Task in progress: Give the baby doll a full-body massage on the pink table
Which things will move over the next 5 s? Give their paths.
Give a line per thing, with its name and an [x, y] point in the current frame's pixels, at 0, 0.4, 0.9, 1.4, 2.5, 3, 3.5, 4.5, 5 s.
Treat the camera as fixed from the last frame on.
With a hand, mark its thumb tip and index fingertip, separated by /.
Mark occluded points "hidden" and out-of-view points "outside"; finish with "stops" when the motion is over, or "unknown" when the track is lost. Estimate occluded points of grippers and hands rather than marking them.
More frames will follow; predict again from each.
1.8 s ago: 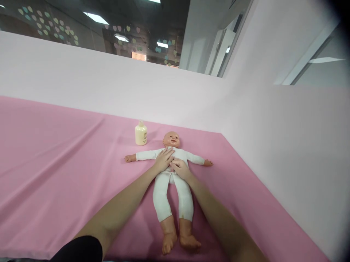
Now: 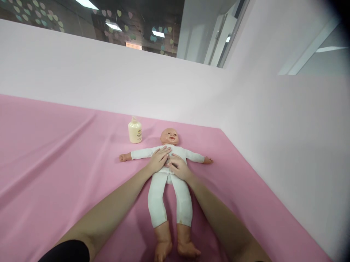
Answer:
left hand: [168, 154]/[173, 150] [167, 157]/[172, 151] [166, 159]/[170, 163] [163, 152]/[166, 147] [153, 150]/[151, 150] [153, 151]/[151, 150] [154, 151]/[151, 151] [180, 169]/[181, 159] [201, 223]/[202, 216]
right hand: [168, 163]/[168, 169] [168, 163]/[165, 156] [170, 156]/[170, 148] [172, 158]/[176, 148] [187, 153]/[188, 151] [161, 170]/[159, 160] [152, 195]/[150, 183] [183, 154]/[182, 150] [184, 154]/[183, 149]

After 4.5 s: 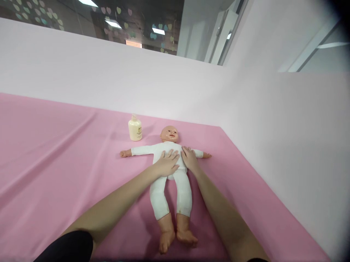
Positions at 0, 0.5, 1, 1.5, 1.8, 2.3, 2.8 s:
left hand: [179, 166]/[180, 156] [198, 216]/[199, 209] [176, 157]/[181, 155] [169, 153]/[170, 146] [168, 154]/[170, 146] [167, 151]/[167, 144] [166, 151]/[167, 145]
right hand: [182, 151]/[182, 147] [183, 151]/[182, 147] [183, 152]/[182, 147] [172, 156]/[172, 146] [170, 155]/[169, 146] [170, 158]/[176, 149] [165, 163]/[162, 153]

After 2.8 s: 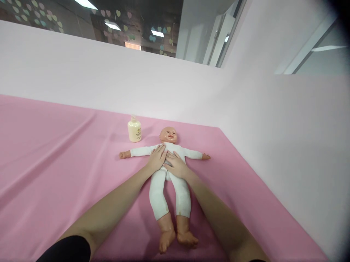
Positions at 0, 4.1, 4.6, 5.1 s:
left hand: [165, 152]/[166, 146] [149, 144]/[146, 139] [145, 145]/[140, 137] [152, 149]/[154, 136]
right hand: [164, 164]/[161, 154] [198, 149]/[211, 145] [197, 149]/[210, 142] [191, 151]/[193, 140]

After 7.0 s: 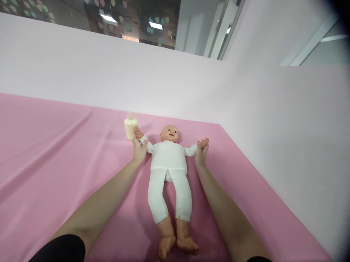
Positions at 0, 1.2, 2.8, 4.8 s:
left hand: [146, 140]/[141, 134] [142, 139]/[136, 131] [151, 144]/[149, 132] unknown
right hand: [199, 143]/[206, 138] [199, 145]/[207, 139] [191, 147]/[199, 136] [194, 147]/[203, 137]

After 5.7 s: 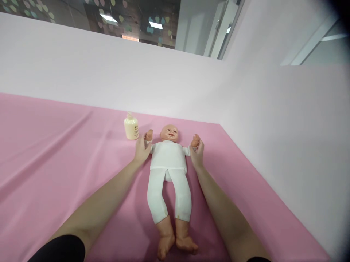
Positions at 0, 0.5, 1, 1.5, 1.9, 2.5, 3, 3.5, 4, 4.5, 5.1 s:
left hand: [151, 142]/[148, 133] [153, 144]/[154, 135] [145, 139]/[139, 132] [157, 146]/[159, 138] [147, 139]/[141, 131] [157, 146]/[159, 138] [145, 139]/[140, 132] [140, 137]/[137, 132] [139, 137]/[138, 131] [141, 139]/[139, 130] [144, 139]/[142, 131]
right hand: [192, 146]/[198, 136] [187, 148]/[189, 138] [196, 145]/[204, 138] [185, 149]/[185, 139] [192, 145]/[199, 136] [184, 151]/[182, 140] [194, 146]/[202, 137] [195, 147]/[202, 137] [196, 146]/[201, 136] [195, 146]/[200, 136] [193, 147]/[196, 136]

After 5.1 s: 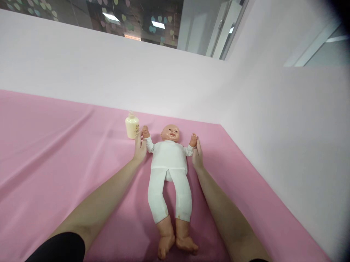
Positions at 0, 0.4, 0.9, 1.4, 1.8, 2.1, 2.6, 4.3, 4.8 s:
left hand: [145, 139]/[143, 131] [153, 143]/[154, 134] [158, 148]/[164, 140] [158, 148]/[164, 140] [157, 147]/[161, 138] [149, 140]/[148, 131] [140, 137]/[137, 132] [150, 140]/[148, 131] [153, 141]/[152, 132]
right hand: [194, 147]/[197, 137] [189, 150]/[186, 139] [185, 153]/[178, 142] [185, 153]/[178, 142] [186, 152]/[181, 140] [193, 147]/[197, 136] [201, 147]/[206, 139] [190, 146]/[192, 137] [190, 146]/[192, 137]

